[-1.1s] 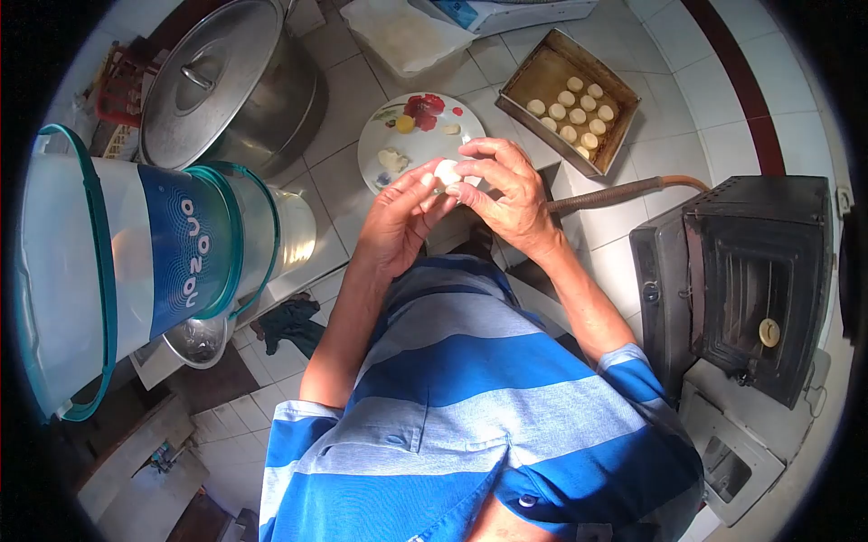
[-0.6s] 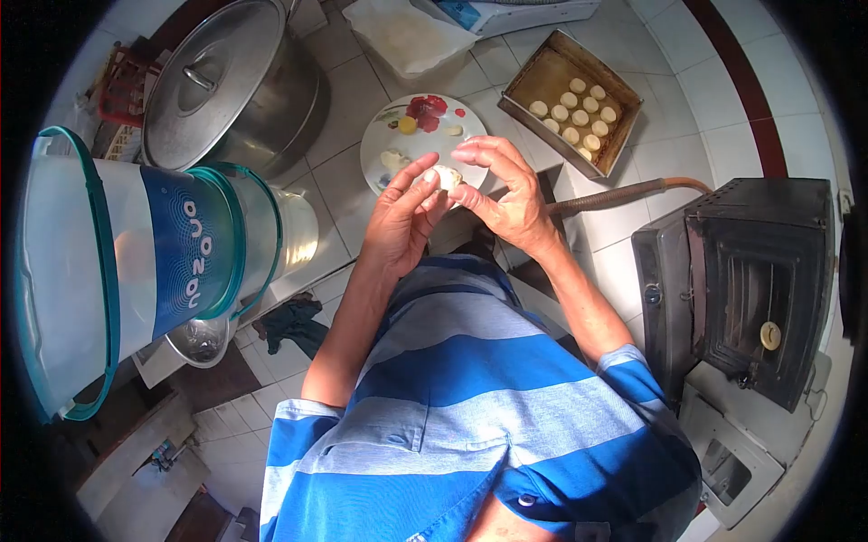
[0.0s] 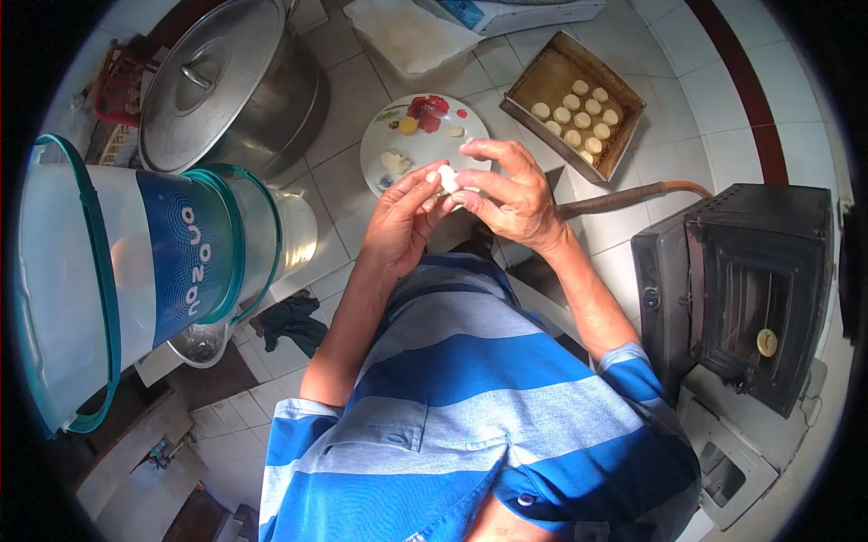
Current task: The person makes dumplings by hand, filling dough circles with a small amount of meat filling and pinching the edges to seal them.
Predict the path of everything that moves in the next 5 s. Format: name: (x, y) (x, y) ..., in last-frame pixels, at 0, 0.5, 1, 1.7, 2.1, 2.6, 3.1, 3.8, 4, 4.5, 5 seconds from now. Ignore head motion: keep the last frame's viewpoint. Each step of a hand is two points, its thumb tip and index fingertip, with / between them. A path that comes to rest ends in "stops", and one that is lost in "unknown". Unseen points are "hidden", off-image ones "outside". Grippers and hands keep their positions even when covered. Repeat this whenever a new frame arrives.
left hand: (428, 177)/(442, 164) (437, 181)/(446, 164) (434, 181)/(444, 166) (442, 183)/(450, 167) (447, 189)/(455, 170) (448, 189)/(441, 157) (441, 185)/(442, 163) (443, 183)/(448, 169) (438, 182)/(452, 174) (434, 180)/(452, 174) (441, 183)/(451, 172)
right hand: (461, 196)/(460, 176) (454, 187)/(458, 172) (461, 196)/(459, 176) (463, 192)/(465, 174) (469, 180)/(463, 164) (454, 206)/(460, 165) (465, 207)/(465, 179) (454, 213)/(458, 157) (458, 207)/(461, 164) (461, 197)/(471, 136) (458, 184)/(469, 136)

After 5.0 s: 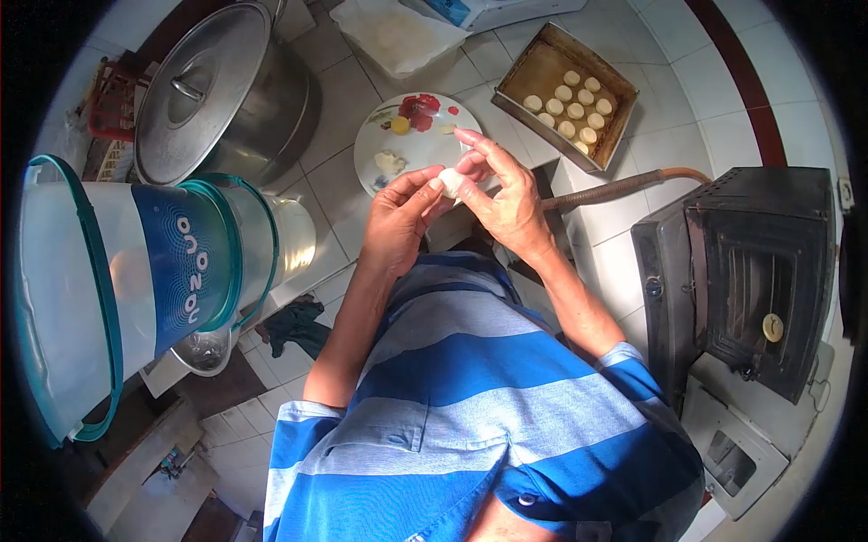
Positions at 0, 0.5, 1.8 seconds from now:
right hand: (450, 180)/(458, 131) (452, 176)/(460, 128) (457, 206)/(453, 163)

